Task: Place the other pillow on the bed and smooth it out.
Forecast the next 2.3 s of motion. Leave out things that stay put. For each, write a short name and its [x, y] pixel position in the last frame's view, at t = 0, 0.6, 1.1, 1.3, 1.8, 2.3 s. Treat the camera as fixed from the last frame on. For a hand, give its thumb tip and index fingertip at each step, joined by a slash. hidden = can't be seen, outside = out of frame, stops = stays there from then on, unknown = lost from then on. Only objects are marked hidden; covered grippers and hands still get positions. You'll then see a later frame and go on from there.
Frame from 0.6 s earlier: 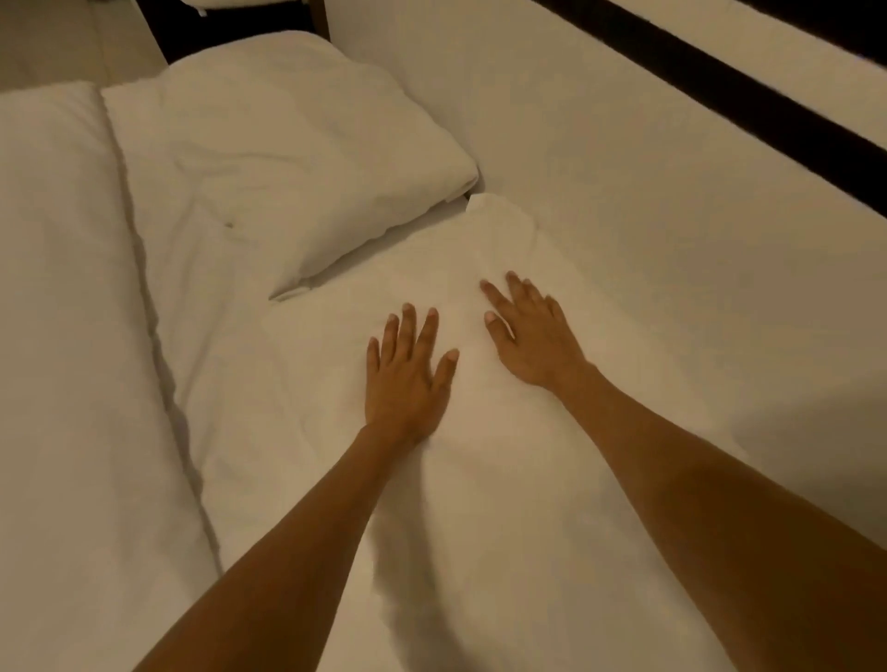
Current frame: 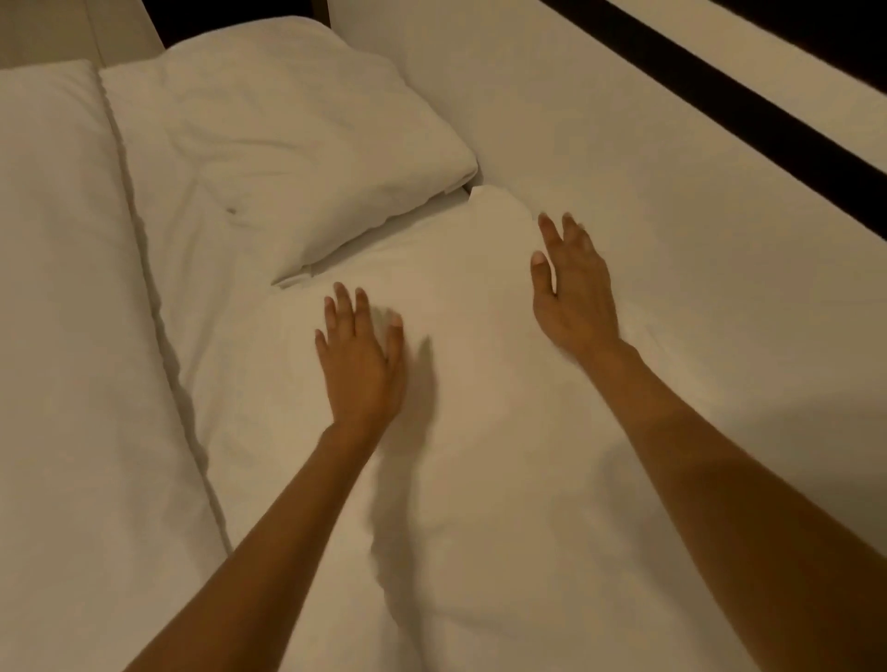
left hand: [390, 317]/[354, 286] [469, 413]/[419, 369] [508, 569]/[467, 489] [461, 585]/[419, 522] outside/[526, 661] outside
right hand: [542, 254]/[549, 214] [606, 353]/[618, 309] [703, 490]/[705, 448] [732, 499]/[752, 447] [741, 611]/[741, 549] outside

